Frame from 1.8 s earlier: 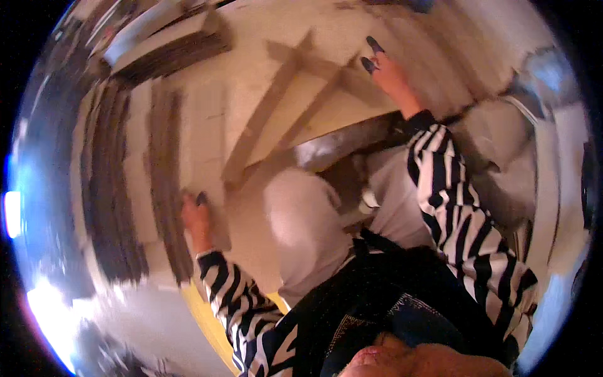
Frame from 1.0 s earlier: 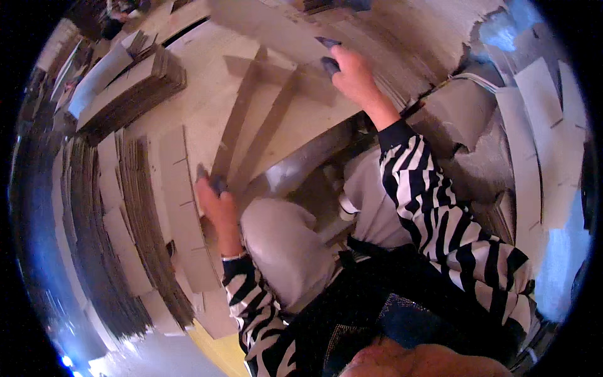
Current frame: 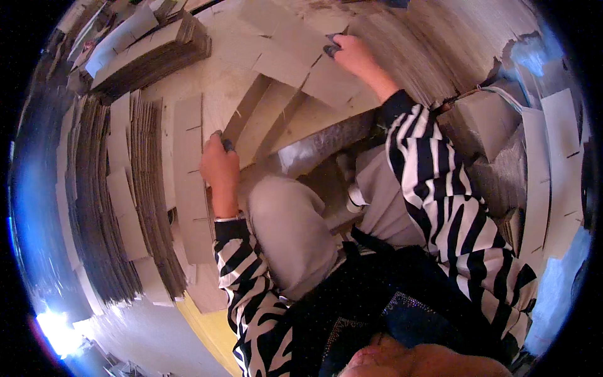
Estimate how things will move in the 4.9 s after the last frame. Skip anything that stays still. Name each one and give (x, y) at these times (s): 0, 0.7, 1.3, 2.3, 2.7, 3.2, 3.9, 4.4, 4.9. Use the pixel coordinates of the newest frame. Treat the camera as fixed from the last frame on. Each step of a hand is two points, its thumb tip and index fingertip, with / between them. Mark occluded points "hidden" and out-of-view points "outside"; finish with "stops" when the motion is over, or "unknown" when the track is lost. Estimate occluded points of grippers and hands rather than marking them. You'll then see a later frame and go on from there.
cardboard divider grid: (267, 108) (259, 123) (269, 95) (274, 94) (274, 98) stops
slotted cardboard strip: (264, 60) (264, 60) (264, 60) (319, 57) (317, 56) (321, 56) (308, 63) (305, 69) (308, 73)
slotted cardboard strip: (297, 52) (256, 106) (259, 113) (267, 131) stops
left hand: (229, 143)/(221, 134) (234, 132)/(227, 121) (259, 152)/(259, 144) (242, 102)/(234, 95) (237, 108)/(233, 103) (242, 101)/(235, 99) (240, 104)/(234, 102) (238, 106)/(232, 102) (242, 103)/(237, 98)
right hand: (329, 49)/(333, 44) (292, 98)/(278, 90) (297, 123)/(283, 114) (324, 60)/(326, 45) (334, 76)/(325, 58) (341, 86)/(329, 73) (331, 90)/(317, 80) (329, 98)/(317, 87) (322, 97)/(314, 89)

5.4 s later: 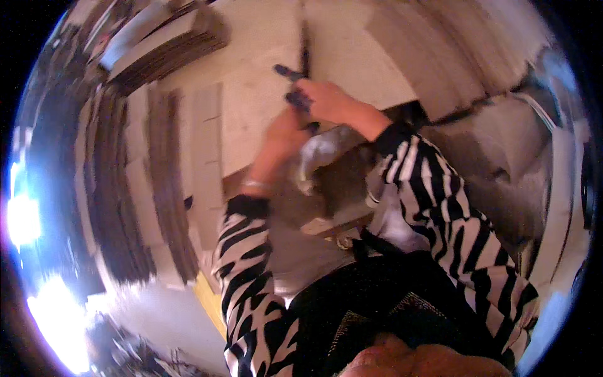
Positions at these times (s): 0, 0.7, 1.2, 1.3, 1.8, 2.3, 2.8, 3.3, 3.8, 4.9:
cardboard divider grid: (303, 85) (150, 167) hidden hidden hidden hidden hidden hidden hidden hidden
slotted cardboard strip: hidden hidden (508, 27) (508, 27) (508, 27) (488, 25) (504, 33) (513, 79) (530, 114) (489, 45)
bundle of slotted cardboard strips: hidden hidden (486, 57) (486, 57) (486, 57) (486, 57) (486, 57) (486, 57) (486, 57) (487, 72)
left hand: (307, 129)/(301, 108) (157, 217)/(149, 197) (231, 91)/(231, 72) (266, 70)/(271, 50) (389, 53)/(406, 47) (424, 45)/(427, 40) (422, 65)/(439, 50) (483, 112)/(491, 61) (474, 84)/(492, 65) (450, 6)/(460, 8)
right hand: (303, 102)/(298, 92) (316, 95)/(320, 89) (361, 121)/(349, 106) (355, 112)/(346, 98) (527, 113)/(518, 95) (529, 64)/(541, 60) (541, 85)/(540, 71) (530, 97)/(527, 84) (542, 102)/(538, 92) (520, 103)/(531, 81)

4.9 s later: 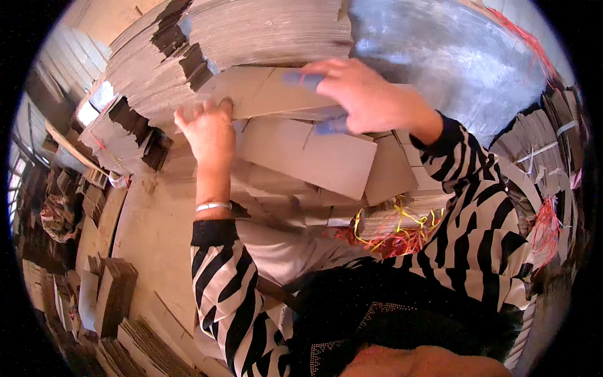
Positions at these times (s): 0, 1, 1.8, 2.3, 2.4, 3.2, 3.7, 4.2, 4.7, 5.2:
bundle of slotted cardboard strips: (292, 118) (283, 109) (276, 106) (286, 104) (280, 101) (280, 73) (288, 84) (290, 88) (287, 83) (267, 86)
left hand: (216, 119)/(223, 107) (267, 177)/(258, 150) (266, 122)/(266, 96) (290, 165)/(293, 149) (294, 159)/(294, 142) (291, 127)/(288, 118) (281, 97)/(293, 96) (277, 103)/(284, 98) (282, 99)/(286, 94) (266, 95)/(268, 90)
right hand: (329, 103)/(312, 75) (311, 102)/(312, 78) (323, 130)/(289, 100) (332, 96)/(317, 76) (334, 106)/(312, 84) (324, 67)/(310, 55) (314, 74)/(311, 55) (334, 75)/(323, 68) (323, 70)/(311, 61) (307, 79)/(283, 64)

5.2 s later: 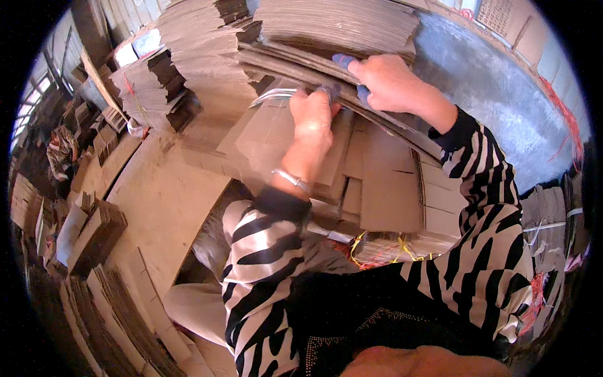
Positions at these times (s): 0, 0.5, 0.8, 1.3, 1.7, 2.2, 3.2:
bundle of slotted cardboard strips: (330, 80) (128, 118) (72, 193) (136, 192) (183, 211) (179, 197) (235, 126)
left hand: (327, 88)/(329, 84) (93, 128)/(99, 117) (88, 211)/(71, 211) (159, 219)/(148, 214) (178, 212)/(176, 215) (171, 208)/(186, 206) (217, 204)/(218, 197)
right hand: (370, 86)/(353, 65) (140, 100)/(135, 85) (106, 191)/(88, 176) (160, 212)/(150, 195) (199, 205)/(197, 205) (197, 212)/(197, 196) (236, 163)/(229, 149)

